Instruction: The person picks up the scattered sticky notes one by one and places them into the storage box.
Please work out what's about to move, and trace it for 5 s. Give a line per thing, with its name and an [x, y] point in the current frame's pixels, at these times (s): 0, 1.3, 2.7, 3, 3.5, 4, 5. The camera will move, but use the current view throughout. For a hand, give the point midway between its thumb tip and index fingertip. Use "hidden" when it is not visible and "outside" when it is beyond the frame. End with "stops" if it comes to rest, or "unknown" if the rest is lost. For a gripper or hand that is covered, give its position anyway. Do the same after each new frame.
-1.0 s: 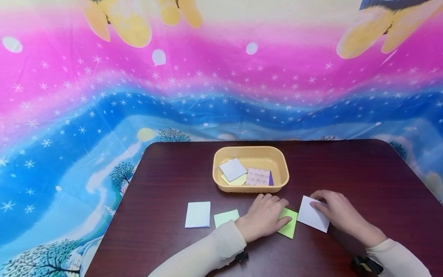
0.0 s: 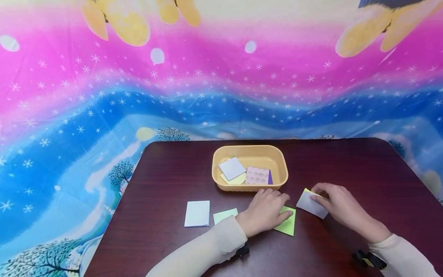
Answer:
white sticky note pad with yellow edge: [313, 203] [313, 195] [307, 188] [305, 186] [304, 183] [302, 181] [296, 176]
left hand: [293, 207] [295, 200] [290, 189] [287, 188] [285, 185] [282, 183] [279, 180]
right hand: [313, 198] [314, 190] [309, 183] [307, 181] [306, 179] [304, 177] [296, 172]

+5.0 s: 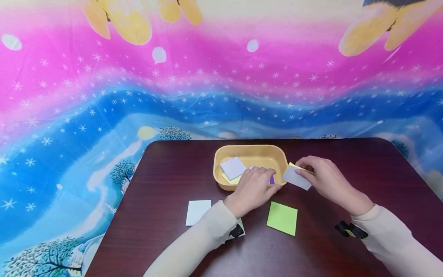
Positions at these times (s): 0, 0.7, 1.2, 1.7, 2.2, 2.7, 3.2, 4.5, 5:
white sticky note pad with yellow edge: [298, 176] [292, 174] [288, 172] [281, 169] [276, 167] [272, 167] [269, 168] [265, 171] [264, 174]
left hand: [281, 180] [276, 178] [274, 176] [269, 173] [266, 171] [262, 169] [259, 168] [254, 167] [253, 168]
right hand: [298, 172] [292, 169] [289, 166] [283, 164] [278, 162] [273, 162] [270, 162] [265, 163] [264, 164]

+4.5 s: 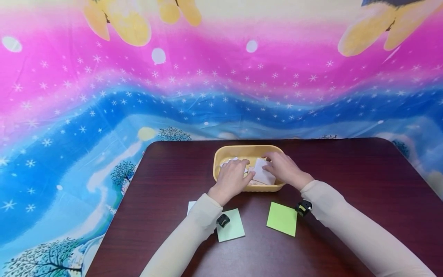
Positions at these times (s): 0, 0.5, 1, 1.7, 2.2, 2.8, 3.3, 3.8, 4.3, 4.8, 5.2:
left hand: [253, 167] [253, 168] [253, 168] [253, 169] [251, 170] [251, 171] [250, 174] [246, 176] [242, 177] [239, 178] [235, 180]
right hand: [265, 163] [264, 165] [262, 165] [260, 168] [259, 170] [259, 175] [256, 177] [252, 183] [249, 188] [246, 192] [244, 195]

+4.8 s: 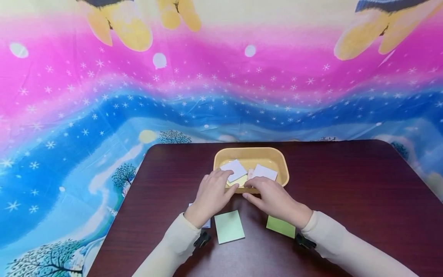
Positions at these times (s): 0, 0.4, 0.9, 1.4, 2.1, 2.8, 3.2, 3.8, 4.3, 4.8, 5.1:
left hand: [238, 180] [234, 181] [228, 182] [222, 183] [216, 185] [210, 191] [207, 196] [203, 204] [201, 212] stops
right hand: [246, 193] [244, 196] [241, 201] [239, 204] [236, 207] [231, 209] [227, 211] [225, 213] [223, 213] stops

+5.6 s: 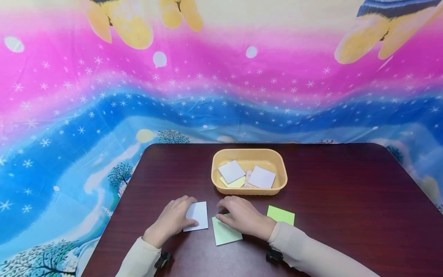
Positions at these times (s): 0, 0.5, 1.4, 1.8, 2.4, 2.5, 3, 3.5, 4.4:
pale blue sticky note pad: [195, 216] [196, 217] [196, 212] [197, 210] [195, 207] [195, 207] [195, 203] [195, 198] [196, 193]
left hand: [199, 214] [198, 209] [197, 203] [197, 202] [197, 201] [196, 200] [195, 196] [195, 192] [197, 186]
right hand: [219, 214] [219, 213] [217, 210] [218, 209] [218, 208] [218, 208] [218, 205] [218, 204] [219, 200]

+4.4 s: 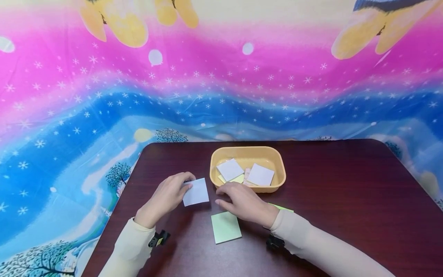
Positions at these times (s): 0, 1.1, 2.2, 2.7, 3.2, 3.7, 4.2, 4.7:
pale blue sticky note pad: [195, 192] [201, 185] [208, 179] [210, 177] [215, 174] [219, 172] [222, 170] [227, 168]
left hand: [196, 185] [202, 179] [208, 172] [211, 170] [214, 167] [218, 165] [222, 163] [225, 160]
right hand: [218, 199] [222, 192] [228, 188] [231, 184] [234, 182] [238, 180] [240, 177] [243, 176]

